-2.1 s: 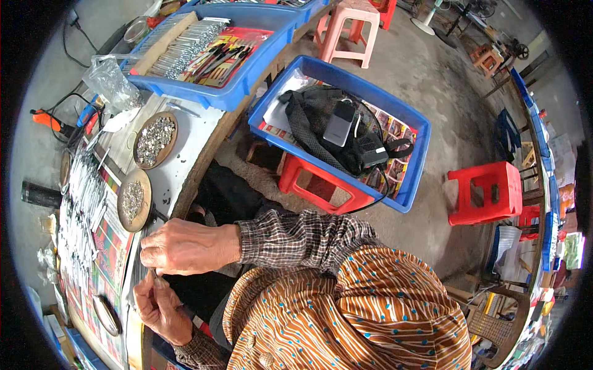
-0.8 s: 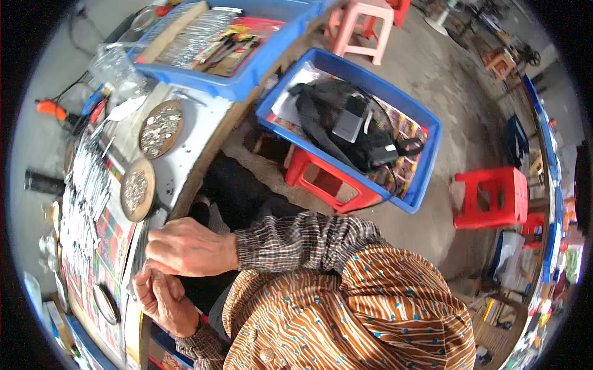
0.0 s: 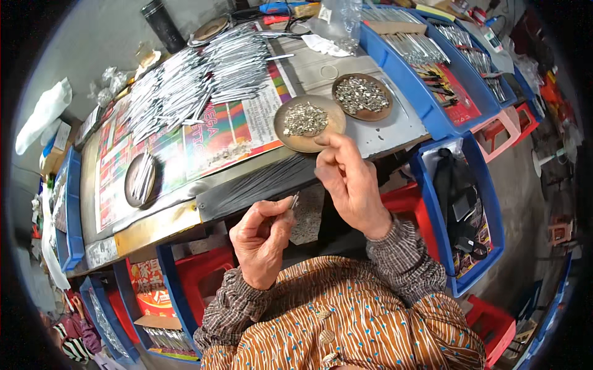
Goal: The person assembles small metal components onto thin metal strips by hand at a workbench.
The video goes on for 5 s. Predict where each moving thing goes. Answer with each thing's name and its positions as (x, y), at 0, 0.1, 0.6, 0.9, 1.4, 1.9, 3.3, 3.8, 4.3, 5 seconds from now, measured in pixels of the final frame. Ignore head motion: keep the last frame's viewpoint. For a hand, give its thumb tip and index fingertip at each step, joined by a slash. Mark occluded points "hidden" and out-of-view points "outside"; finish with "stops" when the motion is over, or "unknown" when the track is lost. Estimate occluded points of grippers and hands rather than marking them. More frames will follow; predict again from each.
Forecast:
thin silver metal strip: (293, 203) (290, 201) (282, 197) (284, 192) (241, 204) (283, 171) (145, 171) (148, 162) hidden hidden
left hand: (286, 216)/(288, 204) (280, 213)/(281, 203) (278, 210)/(278, 201) (280, 207)/(280, 200) (230, 222)/(236, 205) (275, 185)/(279, 174) (150, 183)/(150, 177) (149, 174)/(149, 169) (150, 177)/(149, 169) (198, 182)/(198, 174)
right hand: (300, 187)/(309, 149) (279, 210)/(281, 173) (278, 205)/(290, 196) (280, 191)/(291, 189) (297, 174)/(308, 173) (299, 181)/(308, 174) (295, 179)/(303, 176) (305, 165)/(313, 163) (316, 150)/(316, 131) (322, 158)/(328, 132)

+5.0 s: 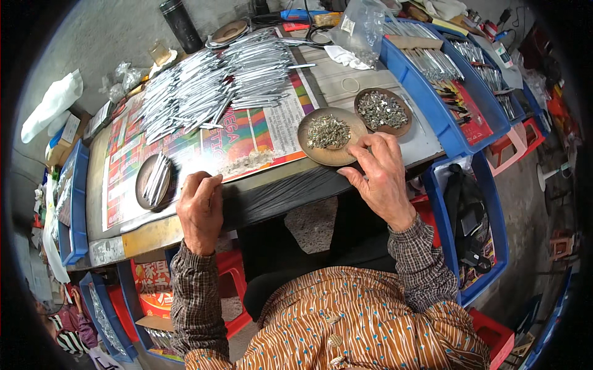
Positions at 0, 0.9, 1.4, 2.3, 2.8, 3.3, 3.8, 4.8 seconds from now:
thin silver metal strip: hidden hidden hidden (247, 151) (304, 205) (312, 213) stops
tiny metal spring: hidden hidden hidden (339, 180) (314, 207) (314, 213) (314, 212) hidden
left hand: (216, 186)/(217, 179) (209, 135)/(211, 131) (213, 132)/(215, 129) (241, 158)/(240, 154) (303, 216)/(301, 201) (310, 225)/(308, 208) (312, 227)/(310, 211) (309, 221)/(311, 204)
right hand: (344, 171)/(352, 146) (348, 170)/(348, 159) (348, 170)/(348, 161) (345, 182)/(349, 178) (318, 210)/(320, 200) (320, 214)/(322, 205) (317, 214)/(323, 206) (319, 210)/(313, 202)

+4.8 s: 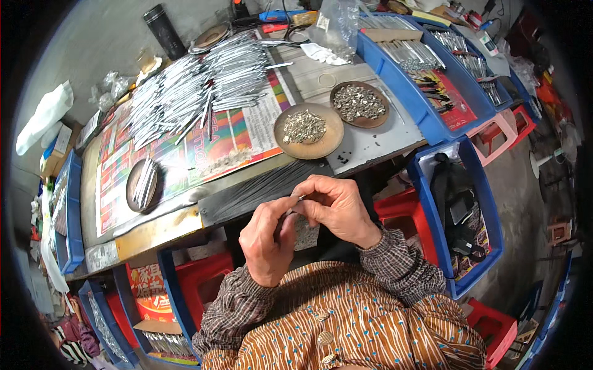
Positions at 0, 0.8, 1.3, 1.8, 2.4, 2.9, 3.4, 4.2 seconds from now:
thin silver metal strip: (295, 205) (275, 194) (276, 195) (282, 198) (282, 200) (283, 205) (307, 194) (298, 192)
small silver metal cap: hidden hidden hidden (356, 123) (288, 201) (285, 203) hidden hidden
left hand: (289, 215)/(288, 197) (268, 203)/(272, 195) (270, 204)/(273, 197) (273, 208)/(276, 201) (278, 212)/(278, 201) (280, 215)/(281, 202) (298, 204)/(299, 197) (291, 205)/(287, 197)
right hand: (297, 202)/(292, 196) (362, 135)/(369, 116) (357, 133)/(361, 116) (361, 126)/(362, 119) (297, 205)/(295, 198) (291, 209)/(289, 201) (313, 191)/(316, 181) (307, 191)/(308, 186)

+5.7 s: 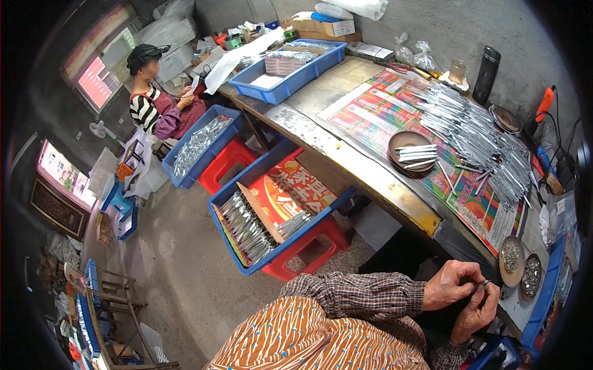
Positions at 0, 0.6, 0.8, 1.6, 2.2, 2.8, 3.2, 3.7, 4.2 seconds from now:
thin silver metal strip: (482, 283) (482, 284) (482, 285) (482, 283) (470, 272) (451, 251) (474, 262) (469, 281) (471, 283)
left hand: (473, 287)/(476, 282) (472, 288)/(477, 284) (471, 289)/(474, 284) (470, 289)/(473, 283) (451, 276)/(465, 270) (436, 252)/(451, 251) (464, 258)/(471, 259) (458, 282)/(466, 280) (457, 287)/(467, 283)
right hand: (482, 284)/(483, 286) (490, 281)/(499, 269) (486, 286)/(500, 268) (482, 284)/(480, 287) (485, 285)/(484, 290) (481, 280)/(483, 287) (477, 280)/(484, 281) (463, 285)/(474, 285) (469, 283)/(470, 289)

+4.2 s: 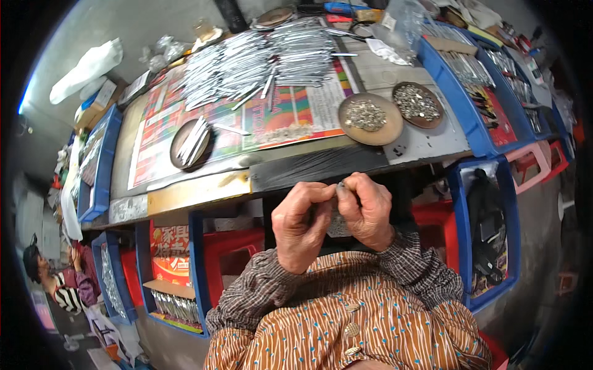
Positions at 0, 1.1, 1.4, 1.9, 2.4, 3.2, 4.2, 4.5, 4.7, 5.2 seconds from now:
thin silver metal strip: (338, 186) (199, 135) hidden hidden hidden hidden hidden hidden hidden hidden
thin silver metal strip: (232, 129) (232, 129) (232, 129) (242, 134) (262, 133) (281, 151) (328, 181) (335, 185) stops
left hand: (329, 202)/(330, 192) (193, 139)/(194, 134) (199, 138)/(201, 132) (237, 134)/(241, 132) (254, 138)/(256, 132) (271, 159)/(274, 150) (321, 189)/(324, 182) (327, 194)/(330, 185) stops
right hand: (335, 189)/(344, 191) (348, 173)/(357, 173) (350, 171)/(360, 170) (363, 159)/(372, 156) (383, 150)/(389, 129) (375, 154)/(379, 141) (345, 185)/(347, 178) (341, 187)/(343, 181) stops

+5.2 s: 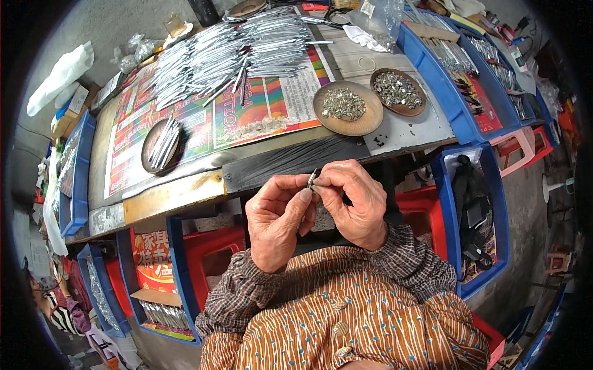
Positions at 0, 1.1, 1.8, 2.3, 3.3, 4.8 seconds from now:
thin silver metal strip: (311, 179) (329, 177) (315, 174) (315, 176) (318, 183) (315, 178)
small silver metal cap: hidden hidden hidden (373, 136) (321, 182) (317, 174)
left hand: (306, 190)/(310, 180) (317, 193)/(323, 176) (305, 182)/(311, 171) (307, 186)/(310, 175) unknown
right hand: (318, 183)/(324, 178) (339, 179)/(337, 169) (401, 124)/(409, 107) (377, 137)/(381, 132) (322, 188)/(328, 178) (314, 186)/(323, 172)

